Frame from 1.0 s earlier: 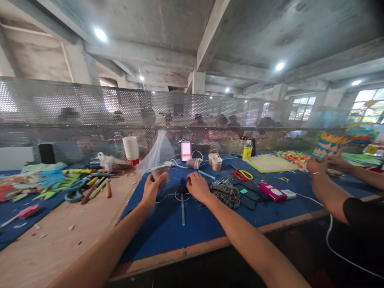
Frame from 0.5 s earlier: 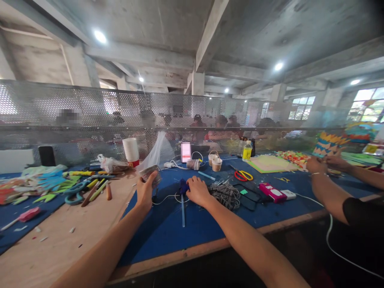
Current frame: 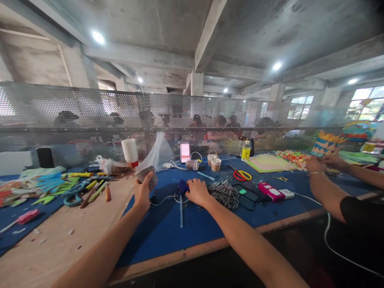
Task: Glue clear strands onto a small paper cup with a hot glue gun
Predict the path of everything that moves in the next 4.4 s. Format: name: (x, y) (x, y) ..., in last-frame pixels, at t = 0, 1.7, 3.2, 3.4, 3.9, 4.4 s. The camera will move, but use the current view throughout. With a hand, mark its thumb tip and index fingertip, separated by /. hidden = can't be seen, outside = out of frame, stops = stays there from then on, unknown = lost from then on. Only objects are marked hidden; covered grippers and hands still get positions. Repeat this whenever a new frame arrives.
small paper cup wrapped in gray cord: (146, 178) hidden (169, 179) (169, 179) (167, 181) (164, 180)
blue hot glue gun: (182, 188) (184, 176) stops
right hand: (188, 191)/(188, 185) (185, 181)/(186, 174) (177, 178)/(179, 177) (176, 179)/(178, 177) (173, 181)/(176, 180) (175, 180)/(175, 180)

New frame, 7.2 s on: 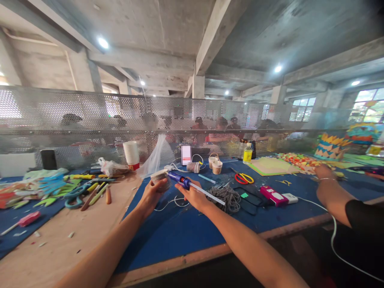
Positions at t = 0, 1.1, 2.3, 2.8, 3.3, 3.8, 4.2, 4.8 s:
blue hot glue gun: (182, 181) (183, 181) (183, 180) (183, 180) (183, 180) (185, 177) (186, 178) (183, 189)
right hand: (175, 186)/(180, 187) (176, 185)/(180, 186) (177, 185)/(180, 185) (176, 184)/(180, 185) (177, 183)/(181, 185) (179, 181)/(183, 182) (189, 186)/(190, 178) (190, 195)/(189, 187)

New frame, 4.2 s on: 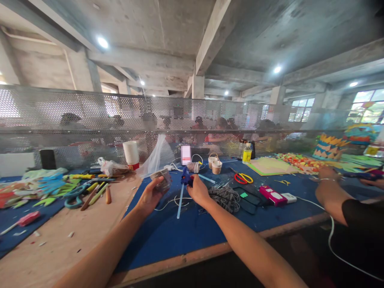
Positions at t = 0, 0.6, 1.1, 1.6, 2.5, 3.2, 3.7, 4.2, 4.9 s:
small paper cup wrapped in gray cord: (161, 179) (165, 180) (168, 180) (170, 183) (171, 183) (173, 184) stops
blue hot glue gun: (186, 178) (183, 189) stops
left hand: (164, 178)/(167, 174) (169, 180)/(171, 178) (174, 183)/(175, 179) (174, 182)/(178, 180) (175, 182)/(180, 179) (175, 183)/(181, 180) (176, 184)/(181, 181) (177, 185)/(181, 181) (177, 184)/(178, 180)
right hand: (189, 186)/(190, 177) (189, 195)/(189, 186) (175, 188)/(178, 183) (180, 181)/(180, 182) (183, 177)/(184, 180) stops

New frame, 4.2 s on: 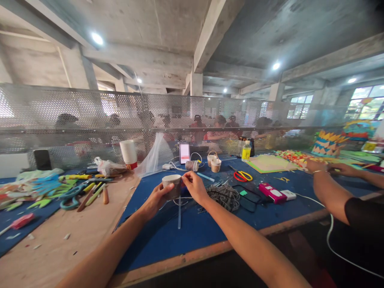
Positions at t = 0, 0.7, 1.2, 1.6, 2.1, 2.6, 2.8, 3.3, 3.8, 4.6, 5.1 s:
small paper cup wrapped in gray cord: (172, 184) (173, 184) (172, 184) (172, 184) (172, 184) (172, 183) (171, 183) (170, 182) (169, 183) (168, 183) (163, 178)
left hand: (175, 184)/(180, 180) (175, 183)/(177, 179) (178, 186)/(177, 181) (178, 186)/(178, 181) (176, 185)/(179, 182) (176, 185)/(179, 182) (176, 185)/(178, 181) (175, 184)/(177, 180) (175, 184)/(179, 182) (170, 183)/(174, 181) (172, 183)/(161, 174)
right hand: (182, 176)/(183, 179) (182, 177)/(183, 179) (180, 177)/(182, 181) (181, 177)/(182, 180) (181, 177)/(182, 180) (181, 176)/(182, 180) (181, 176)/(181, 179) (177, 184)/(176, 185) (176, 187)/(174, 186) (189, 191)/(189, 186) (188, 191)/(187, 184)

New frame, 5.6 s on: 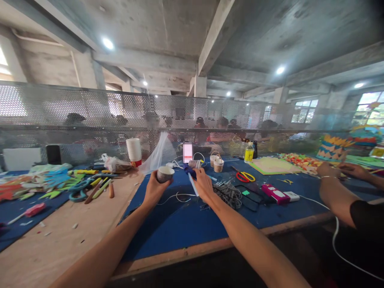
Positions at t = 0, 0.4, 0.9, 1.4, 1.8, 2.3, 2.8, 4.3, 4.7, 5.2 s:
blue hot glue gun: (190, 171) (185, 174) (183, 176) (182, 176) (182, 176) (182, 177) (183, 177) hidden (183, 177) (183, 177)
right hand: (191, 176)/(192, 171) (186, 178)/(186, 174) (183, 180)/(182, 177) (182, 181)/(181, 179) (180, 181)/(181, 179) (178, 182)/(181, 184) (179, 179)/(183, 183) unknown

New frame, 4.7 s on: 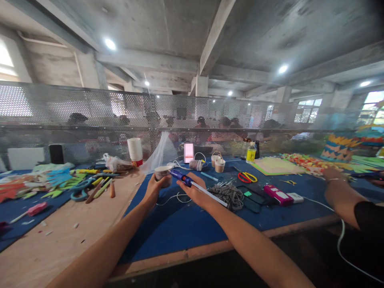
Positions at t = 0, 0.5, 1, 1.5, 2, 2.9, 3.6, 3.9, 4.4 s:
small paper cup wrapped in gray cord: (163, 174) (162, 174) (163, 174) (162, 174) (163, 174) (169, 178) (172, 180) stops
blue hot glue gun: (183, 178) (183, 178) (184, 177) (185, 176) (185, 176) (189, 171) (185, 176) (189, 172) (192, 170)
left hand: (171, 176)/(167, 172) (171, 175)/(167, 171) (169, 175)/(167, 170) (169, 175)/(166, 170) (169, 175)/(167, 170) (175, 177)/(176, 175) (179, 178)/(180, 175) stops
right hand: (179, 181)/(182, 184) (179, 181)/(183, 183) (179, 180)/(184, 183) (180, 180)/(184, 183) (181, 179)/(185, 183) (183, 174)/(185, 178) (181, 179)/(182, 183) (184, 175)/(184, 177) (185, 173)/(186, 180)

